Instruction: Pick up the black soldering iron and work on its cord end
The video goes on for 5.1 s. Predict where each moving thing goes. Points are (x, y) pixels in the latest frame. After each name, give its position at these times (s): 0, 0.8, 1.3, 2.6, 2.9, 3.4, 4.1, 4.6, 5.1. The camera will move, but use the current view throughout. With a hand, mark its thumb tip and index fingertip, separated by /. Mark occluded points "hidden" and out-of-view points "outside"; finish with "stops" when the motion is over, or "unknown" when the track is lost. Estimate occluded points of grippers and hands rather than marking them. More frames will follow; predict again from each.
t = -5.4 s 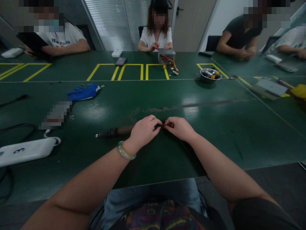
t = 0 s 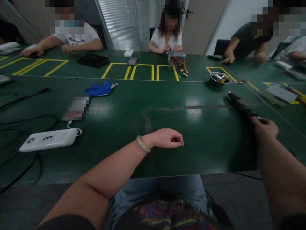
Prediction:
black corded soldering iron: hidden (148, 121) (149, 122) (150, 129) (148, 128) (151, 128) (149, 129) stops
left hand: (181, 146)/(183, 146) (168, 118)/(170, 113) (171, 122)/(169, 113) (172, 125)/(174, 119) stops

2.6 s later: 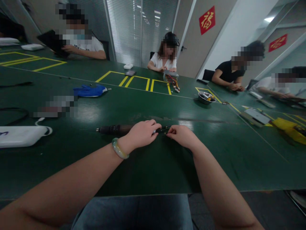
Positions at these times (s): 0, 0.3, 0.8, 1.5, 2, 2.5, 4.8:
black corded soldering iron: (130, 130) (129, 129) (132, 129) (130, 130) (130, 130) (128, 130) (246, 138)
left hand: (158, 133)/(161, 127) (158, 133)/(163, 128) (158, 132)/(163, 129) (158, 133)/(164, 129) (158, 133)/(164, 129) (158, 131)/(163, 128) (159, 152)/(165, 157)
right hand: (168, 135)/(169, 136) (168, 133)/(168, 134) (165, 132)/(165, 133) (166, 132)/(166, 132) (165, 132)/(165, 132) (165, 128)/(162, 125) unknown

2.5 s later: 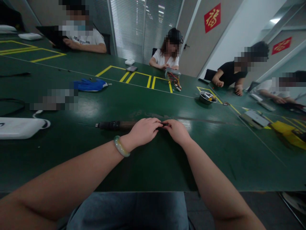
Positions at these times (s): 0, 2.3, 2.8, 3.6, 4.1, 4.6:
black corded soldering iron: (129, 126) (248, 139) (244, 135) (174, 113) (129, 124) (132, 118)
left hand: (159, 129)/(163, 126) (159, 149)/(165, 155) (159, 150)/(164, 155) (159, 150)/(164, 155) (153, 119)/(155, 118) (156, 129)/(160, 120)

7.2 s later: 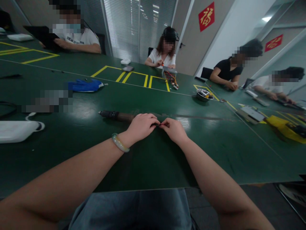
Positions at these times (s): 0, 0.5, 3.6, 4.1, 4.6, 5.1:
black corded soldering iron: (129, 118) (129, 118) (235, 129) stops
left hand: (156, 126)/(160, 124) (156, 125)/(159, 124) (155, 146)/(155, 150) stops
right hand: (161, 126)/(162, 127) (162, 127)/(162, 127) (248, 148)/(258, 154) unknown

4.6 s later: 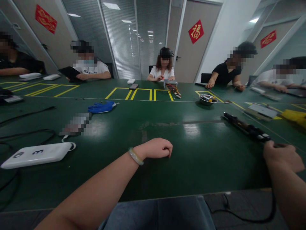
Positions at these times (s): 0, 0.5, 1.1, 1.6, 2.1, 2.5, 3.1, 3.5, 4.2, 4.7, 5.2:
black corded soldering iron: (247, 128) (247, 129) (242, 125) (190, 119) (145, 135) (144, 134) (140, 132) stops
left hand: (168, 153)/(169, 158) (169, 153)/(169, 158) (169, 152)/(170, 157) (170, 153)/(169, 157) (168, 136)/(168, 121) (168, 138)/(166, 129) (162, 138)/(163, 130) (167, 137)/(169, 133) stops
right hand: (269, 140)/(280, 147) (255, 141)/(270, 142) (248, 128)/(266, 135) (204, 120)/(204, 119) (165, 142)/(165, 125) (188, 147)/(187, 142) (180, 134)/(180, 134) (177, 134)/(178, 134) (173, 136)/(174, 136) (172, 134)/(170, 129) (171, 133)/(170, 132)

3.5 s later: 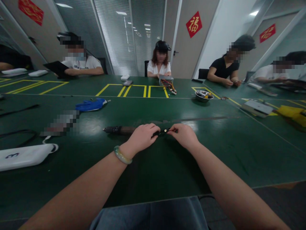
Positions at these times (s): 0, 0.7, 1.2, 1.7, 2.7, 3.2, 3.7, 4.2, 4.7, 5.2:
black corded soldering iron: (132, 131) (131, 131) (132, 131) (132, 131) (132, 130) (155, 128) (249, 130) (248, 128) (243, 124) (242, 124)
left hand: (158, 136)/(160, 132) (157, 135)/(160, 132) (157, 135)/(160, 133) (157, 135)/(160, 132) (157, 135)/(160, 131) (161, 147)/(163, 146) (164, 149)/(166, 147) stops
right hand: (169, 132)/(170, 133) (165, 134)/(166, 134) (164, 133)/(162, 127) (163, 131)/(162, 131) (164, 132)/(163, 132) (183, 125)/(183, 125) (272, 150)/(269, 150) (259, 142)/(265, 141) (248, 130)/(266, 136) unknown

